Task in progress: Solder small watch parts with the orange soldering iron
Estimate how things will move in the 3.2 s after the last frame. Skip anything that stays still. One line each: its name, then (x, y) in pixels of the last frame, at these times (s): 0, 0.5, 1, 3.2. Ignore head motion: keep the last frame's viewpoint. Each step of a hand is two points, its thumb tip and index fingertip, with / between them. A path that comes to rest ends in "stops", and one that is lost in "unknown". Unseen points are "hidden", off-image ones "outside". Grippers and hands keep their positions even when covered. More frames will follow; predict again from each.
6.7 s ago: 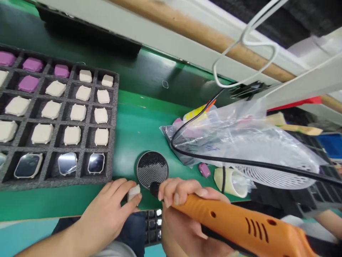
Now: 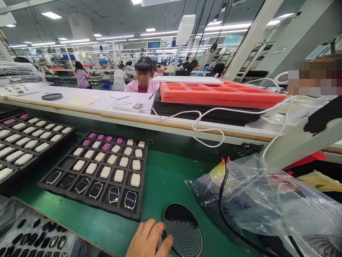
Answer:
orange corded soldering iron / driver tool: hidden hidden outside (170, 232)
left hand: (165, 239)/(167, 234) (178, 244)/(174, 240) outside outside

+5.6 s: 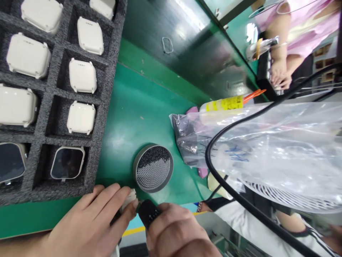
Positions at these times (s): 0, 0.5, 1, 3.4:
right hand: (168, 225)/(152, 243) (157, 245)/(161, 244) outside (166, 254)/outside

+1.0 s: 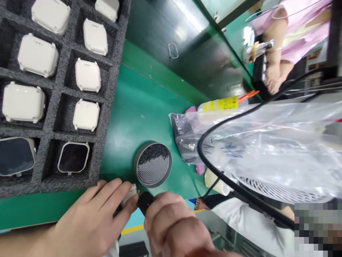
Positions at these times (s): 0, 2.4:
right hand: (185, 249)/(204, 243) (166, 242)/(171, 255)

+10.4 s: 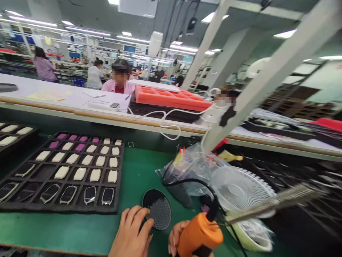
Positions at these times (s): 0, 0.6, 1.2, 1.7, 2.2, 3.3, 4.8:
orange corded soldering iron / driver tool: hidden (199, 234) (195, 228) (201, 234) (211, 211) (188, 202) (173, 205)
left hand: (145, 227)/(152, 220) (152, 227)/(157, 226) (152, 232)/(158, 227) (151, 227)/(159, 228) (146, 233)/(158, 230) (131, 239)/(143, 231) (136, 239)/(147, 234)

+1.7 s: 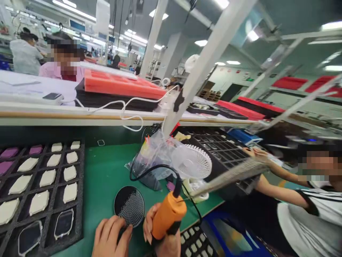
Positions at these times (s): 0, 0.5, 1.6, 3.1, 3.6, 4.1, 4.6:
orange corded soldering iron / driver tool: (167, 216) (173, 195) (154, 194) (140, 204) (129, 207) (131, 207) (124, 207)
left hand: (123, 228)/(131, 224) (118, 237)/(130, 227) (102, 254)/(115, 238) (107, 252)/(120, 238) (108, 249)/(120, 236) (108, 251)/(120, 236) (110, 245)/(120, 236)
right hand: (171, 231)/(150, 210) (173, 207)/(161, 191) (157, 208)/(145, 188) (147, 214)/(132, 198) (129, 212)/(124, 200) (131, 205)/(124, 200) (125, 207)/(117, 213)

